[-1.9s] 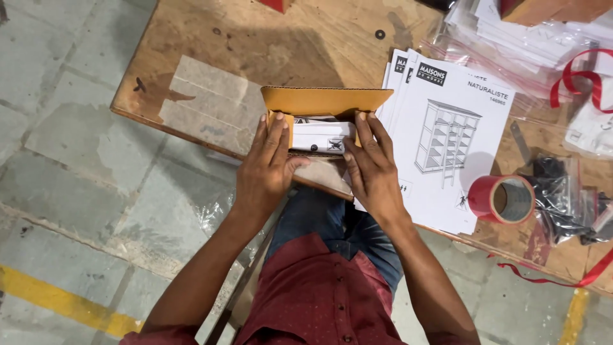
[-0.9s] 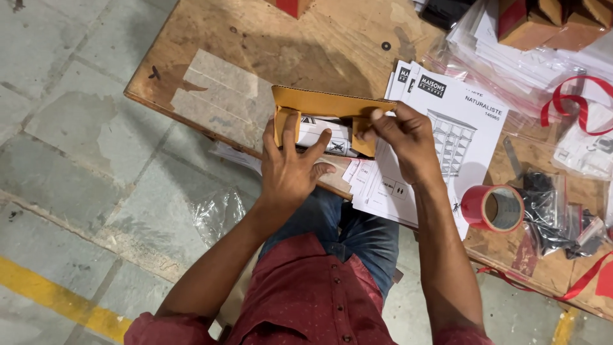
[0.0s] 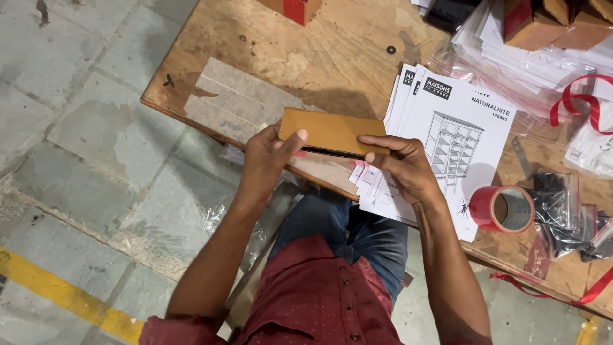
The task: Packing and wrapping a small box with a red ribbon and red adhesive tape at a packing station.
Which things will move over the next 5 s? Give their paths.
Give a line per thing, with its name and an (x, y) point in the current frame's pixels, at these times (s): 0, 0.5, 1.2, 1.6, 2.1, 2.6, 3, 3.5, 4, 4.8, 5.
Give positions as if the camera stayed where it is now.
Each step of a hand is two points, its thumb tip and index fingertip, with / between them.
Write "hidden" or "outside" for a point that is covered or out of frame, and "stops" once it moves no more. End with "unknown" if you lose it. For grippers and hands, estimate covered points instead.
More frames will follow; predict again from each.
small yellow-brown cardboard box: (333, 133) (333, 134) (332, 128) (329, 125) (329, 128) (332, 128) (334, 128) (336, 128) (335, 133) (343, 123) (340, 129)
left hand: (298, 132)/(302, 125) (311, 154)/(316, 129) (312, 144)/(309, 125) (310, 147)/(298, 130) (309, 148)/(315, 129) (306, 145)/(319, 127) (308, 155)/(327, 122) (304, 152)/(326, 131) (305, 161)/(322, 140) (323, 158)/(332, 137) (324, 159)/(330, 142)
right hand: (368, 159)/(364, 140) (366, 165)/(364, 136) (358, 153)/(361, 117) (349, 158)/(337, 128) (356, 161)/(338, 135) (359, 161)/(340, 139) (360, 158)/(343, 139) (356, 160)/(344, 138) (355, 172)/(341, 143) (374, 149)/(359, 103) (370, 156)/(351, 118)

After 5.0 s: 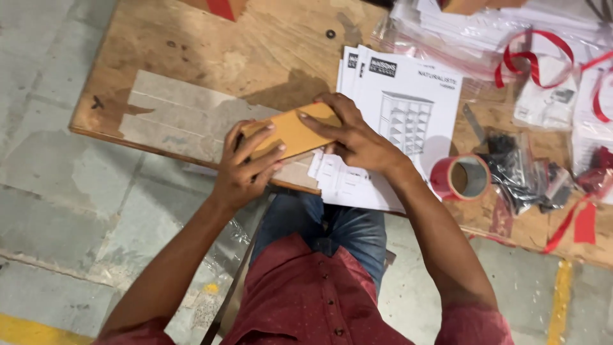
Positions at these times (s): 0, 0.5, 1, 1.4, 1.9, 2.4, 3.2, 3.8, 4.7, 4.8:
left hand: (281, 165)/(283, 148) (278, 164)/(250, 115) (277, 165)/(241, 112) (279, 169)/(238, 112) (278, 168)/(238, 116) (270, 154)/(259, 124) (273, 158)/(272, 134) (268, 158)/(276, 137) (271, 157)/(279, 138) (277, 164)/(279, 139)
right hand: (327, 154)/(300, 121) (342, 140)/(339, 85) (319, 139)/(291, 116) (298, 143)/(255, 127) (301, 140)/(261, 117) (323, 142)/(277, 126) (329, 139)/(294, 132) (331, 142)/(301, 120) (337, 135)/(302, 117) (334, 137)/(301, 116)

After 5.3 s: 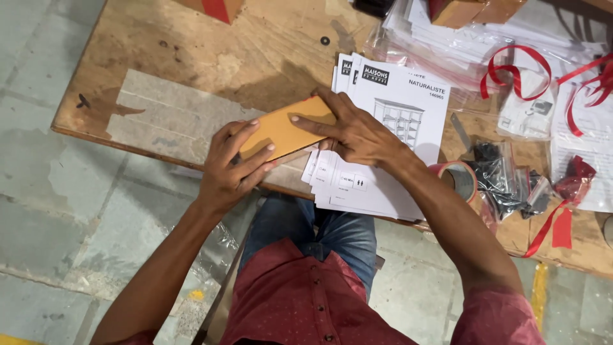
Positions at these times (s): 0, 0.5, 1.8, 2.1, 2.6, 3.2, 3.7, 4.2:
small yellow-brown cardboard box: (285, 131) (276, 106) (274, 93) (271, 100) (274, 99) (281, 101) (294, 107) (294, 107)
roll of red adhesive tape: (453, 182) (453, 182) (453, 182) (453, 182) (453, 182) (453, 182) (460, 194) (464, 202)
left hand: (272, 167)/(271, 146) (254, 142)/(252, 124) (260, 148)/(255, 130) (256, 148)/(250, 129) (247, 141)/(242, 123) (249, 144)/(213, 105) (249, 150)/(199, 113) (250, 155)/(204, 118)
right hand: (319, 144)/(291, 121) (298, 131)/(280, 76) outside outside (361, 189)/(378, 168) (395, 238)/(405, 223) (438, 214)/(456, 196) (440, 222)/(453, 200)

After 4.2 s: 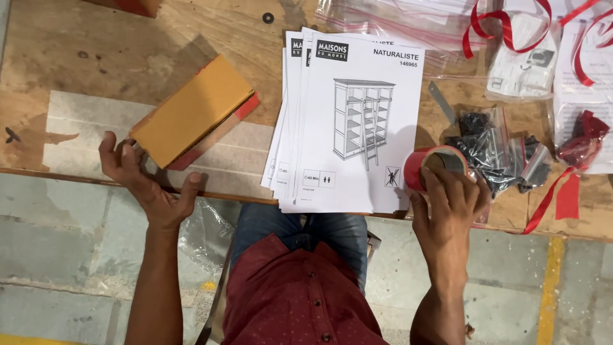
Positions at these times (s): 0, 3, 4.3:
small yellow-brown cardboard box: (194, 113) (194, 113) (203, 129)
red ribbon: (502, 21) (293, 144) (413, 93)
roll of red adhesive tape: (436, 169) (401, 213) (401, 213)
left hand: (196, 170)/(125, 149) (145, 246)/(146, 238) (254, 157)/(249, 139)

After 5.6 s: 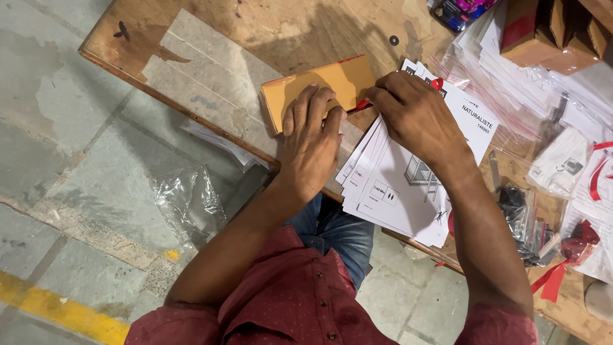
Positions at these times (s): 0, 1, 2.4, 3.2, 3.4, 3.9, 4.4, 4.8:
red ribbon: (438, 85) (382, 103) (469, 151) (448, 144) stops
right hand: (376, 105)/(369, 92) (380, 116)/(366, 75) (375, 114)/(369, 102) (349, 124)/(348, 112) (357, 127)/(348, 115) (376, 136)/(344, 116) (360, 109)/(362, 90) (358, 108)/(362, 95)

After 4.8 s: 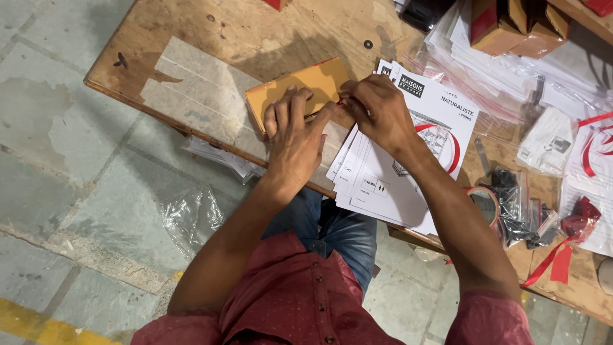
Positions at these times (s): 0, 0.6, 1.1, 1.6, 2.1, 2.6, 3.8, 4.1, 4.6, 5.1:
left hand: (323, 137)/(330, 107) (314, 130)/(328, 107) (315, 126)/(320, 103) (314, 128)/(332, 103) (308, 130)/(334, 106) (325, 136)/(333, 107) (316, 124)/(316, 110) (312, 130)/(319, 113) (318, 131)/(332, 108) (314, 133)/(331, 104)
right hand: (344, 102)/(345, 89) (355, 99)/(348, 86) (356, 114)/(339, 101) (357, 108)/(349, 75) (349, 103)/(347, 93) (349, 110)/(341, 99) (353, 101)/(342, 72) (341, 102)/(332, 70) (341, 98)/(326, 70) (351, 107)/(346, 93)

